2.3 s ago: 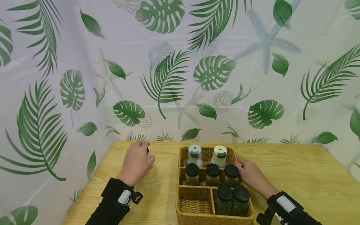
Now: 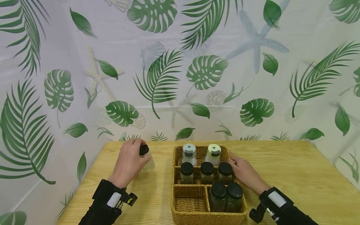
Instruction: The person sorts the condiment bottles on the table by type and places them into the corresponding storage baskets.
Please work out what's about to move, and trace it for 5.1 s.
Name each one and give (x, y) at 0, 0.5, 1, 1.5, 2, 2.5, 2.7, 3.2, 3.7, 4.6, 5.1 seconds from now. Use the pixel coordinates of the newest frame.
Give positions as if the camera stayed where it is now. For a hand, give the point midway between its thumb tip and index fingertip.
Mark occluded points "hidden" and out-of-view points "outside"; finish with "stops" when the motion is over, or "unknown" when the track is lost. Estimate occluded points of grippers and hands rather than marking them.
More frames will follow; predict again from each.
black-capped jar of pale seasoning: (147, 157) (153, 161) (166, 169) (181, 179) (192, 189) (199, 196) (200, 196) (201, 198) (201, 197) (196, 196) (196, 196)
left hand: (155, 146) (161, 150) (173, 156) (187, 166) (200, 174) (206, 182) (207, 182) (208, 185) (208, 184) (177, 158) (151, 152)

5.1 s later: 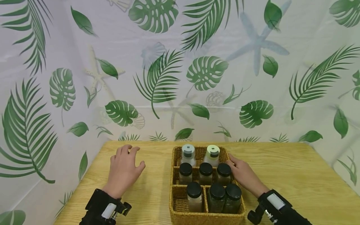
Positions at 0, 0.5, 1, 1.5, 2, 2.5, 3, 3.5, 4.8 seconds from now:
black-capped jar of pale seasoning: (128, 162) (128, 162) (131, 165) (132, 166) (137, 166) (149, 168) (165, 175) (176, 184) (184, 198)
left hand: (150, 152) (143, 154) (140, 153) (142, 154) (149, 152) (160, 152) (175, 159) (185, 168) (193, 185)

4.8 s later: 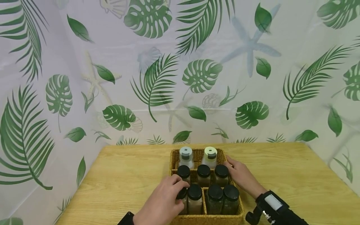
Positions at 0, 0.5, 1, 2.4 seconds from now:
black-capped jar of pale seasoning: (195, 199) (195, 199) (195, 199) (196, 171)
black-capped jar of pale seasoning: (182, 199) (180, 199) (180, 199) (183, 171)
wicker basket with compartments: (205, 189) (205, 189) (205, 189) (204, 166)
left hand: (191, 187) (189, 177) (178, 173) (182, 155)
right hand: (225, 154) (226, 154) (226, 153) (224, 138)

